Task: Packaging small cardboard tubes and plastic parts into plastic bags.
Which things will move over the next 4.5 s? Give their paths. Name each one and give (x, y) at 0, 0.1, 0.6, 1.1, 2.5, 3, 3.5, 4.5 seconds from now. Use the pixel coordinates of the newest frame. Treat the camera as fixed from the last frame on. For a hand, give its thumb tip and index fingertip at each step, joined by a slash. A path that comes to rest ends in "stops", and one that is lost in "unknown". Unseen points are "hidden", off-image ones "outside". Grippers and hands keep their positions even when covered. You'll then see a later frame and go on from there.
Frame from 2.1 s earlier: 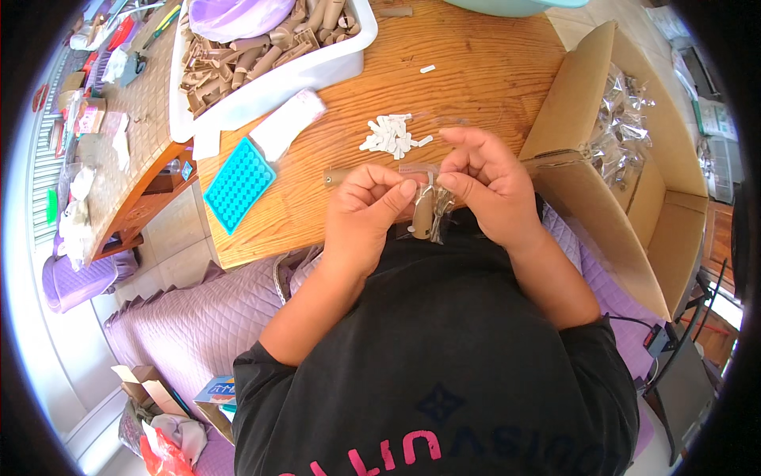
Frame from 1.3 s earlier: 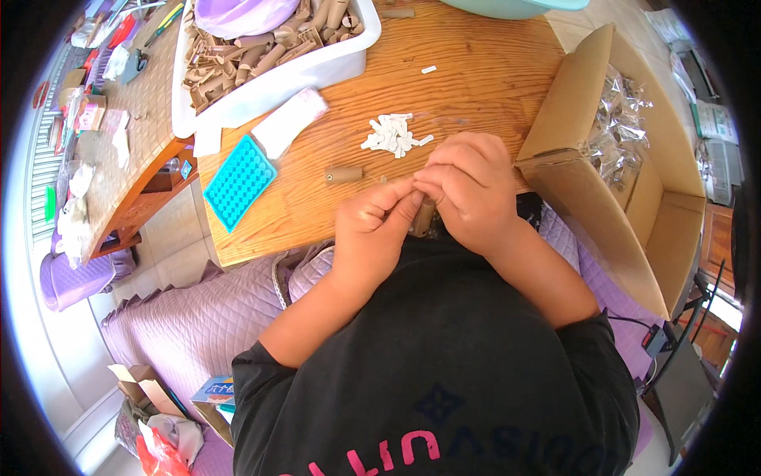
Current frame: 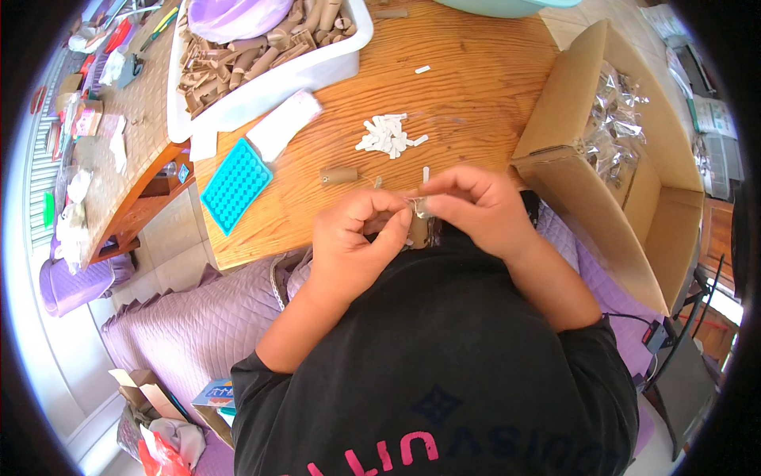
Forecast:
brown cardboard tube: (340, 176) (340, 176) (340, 176) hidden (388, 169) (430, 193) (408, 183) (427, 176)
small wrapped bundle of parts: (378, 183) (378, 183) (378, 183) (376, 184) (382, 190) (412, 145) (422, 192) (413, 192)
left hand: (393, 210)/(406, 214) (401, 204)/(408, 206) (372, 205)/(355, 200) (368, 205)/(365, 197) (363, 197)/(363, 136) (427, 215)/(430, 176) (387, 196)/(382, 174) (314, 150)/(302, 140)
right hand: (433, 199)/(428, 195) (442, 202)/(441, 198) (669, 150)/(672, 141) (401, 204)/(382, 186) (423, 192)/(418, 179) (452, 157)/(450, 148) (447, 186)/(442, 175) (441, 191)/(434, 166)

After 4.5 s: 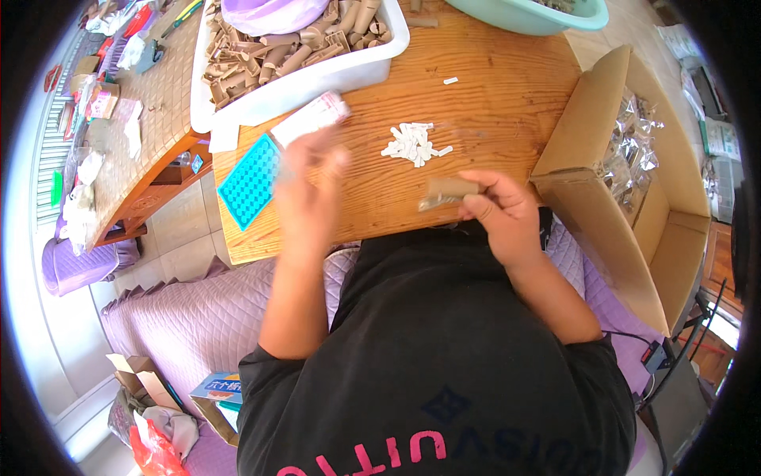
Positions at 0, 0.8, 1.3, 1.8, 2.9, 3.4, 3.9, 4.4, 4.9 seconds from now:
brown cardboard tube: (453, 188) (453, 179) (448, 175) (434, 193) (416, 239) (424, 222) (433, 235) (413, 228) (432, 235)
small wrapped bundle of parts: (439, 202) (439, 195) (434, 189) (423, 209) (420, 251) (439, 227) (445, 245) (428, 233) (449, 236)
clear plastic bag: hidden hidden (364, 191) (404, 198) (419, 247) (429, 220) (439, 239) (419, 229) (440, 236)
left hand: (343, 152)/(330, 140) (253, 145)/(250, 141) (346, 189)/(343, 193) (397, 216)/(388, 199) (428, 221)/(417, 173) (418, 205)/(418, 182) (430, 215)/(438, 201) (401, 208)/(405, 197) (416, 213)/(422, 203)
right hand: (465, 203)/(459, 178) (471, 189)/(462, 166) (465, 195)/(462, 165) (453, 203)/(448, 188) (444, 220)/(443, 207) (450, 210)/(451, 181) (442, 207)/(447, 198) (506, 162)/(495, 159) (462, 206)/(459, 205)

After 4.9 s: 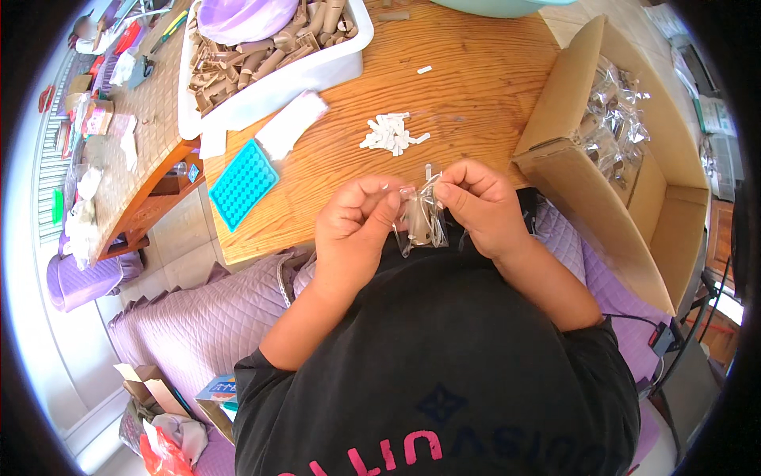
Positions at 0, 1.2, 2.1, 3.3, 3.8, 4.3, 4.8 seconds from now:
brown cardboard tube: hidden hidden hidden (429, 172) (408, 190) (427, 188) (412, 179)
small wrapped bundle of parts: hidden hidden hidden (420, 228) (405, 236) (413, 235) (421, 233)
brown cardboard tube: hidden hidden hidden (358, 191) (315, 173) stops
small wrapped bundle of parts: hidden hidden hidden (399, 158) (344, 133) stops
left hand: (394, 197)/(400, 187) (410, 159)/(413, 149) (449, 134)/(448, 130) (362, 190)/(366, 172) (385, 184)/(407, 170) (423, 180)/(444, 178) (406, 175)/(425, 167)
right hand: (440, 187)/(437, 187) (666, 199)/(668, 189) (614, 252)/(615, 247) (412, 158)/(417, 156) (401, 193)/(406, 174) (604, 170)/(608, 169) (589, 265)/(595, 253)

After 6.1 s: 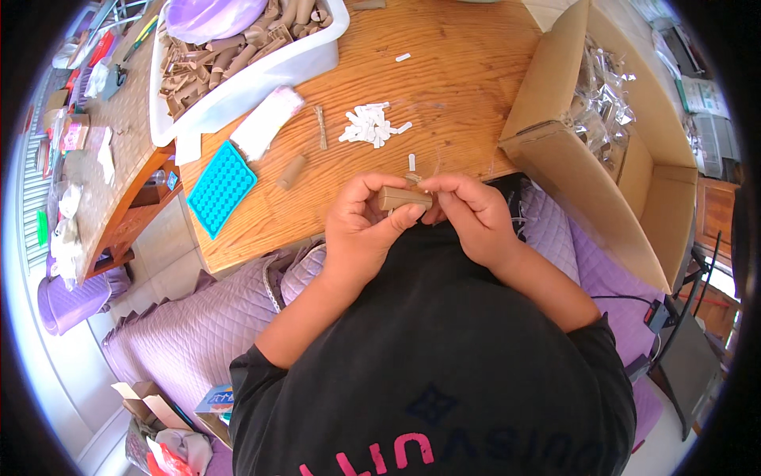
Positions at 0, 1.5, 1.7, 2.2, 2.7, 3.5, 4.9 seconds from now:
brown cardboard tube: (404, 200) (406, 199) (404, 193) (413, 194) (417, 172) (422, 163) (414, 190)
small wrapped bundle of parts: (417, 181) (443, 169) (447, 168) (408, 183) (414, 158) (398, 160) (400, 175)
clear plastic bag: hidden hidden hidden hidden hidden (236, 141) (363, 193)
left hand: (418, 211)/(403, 184) (381, 199)/(391, 184) (381, 199)/(387, 180) (392, 206)/(391, 177) (245, 134)/(218, 140) (215, 149)/(211, 152) (353, 195)/(348, 192)
right hand: (437, 200)/(426, 179) (464, 174)/(443, 152) (460, 168)/(446, 149) (428, 202)/(425, 183) (433, 173)/(425, 151) (447, 162)/(425, 160) (435, 197)/(429, 176)

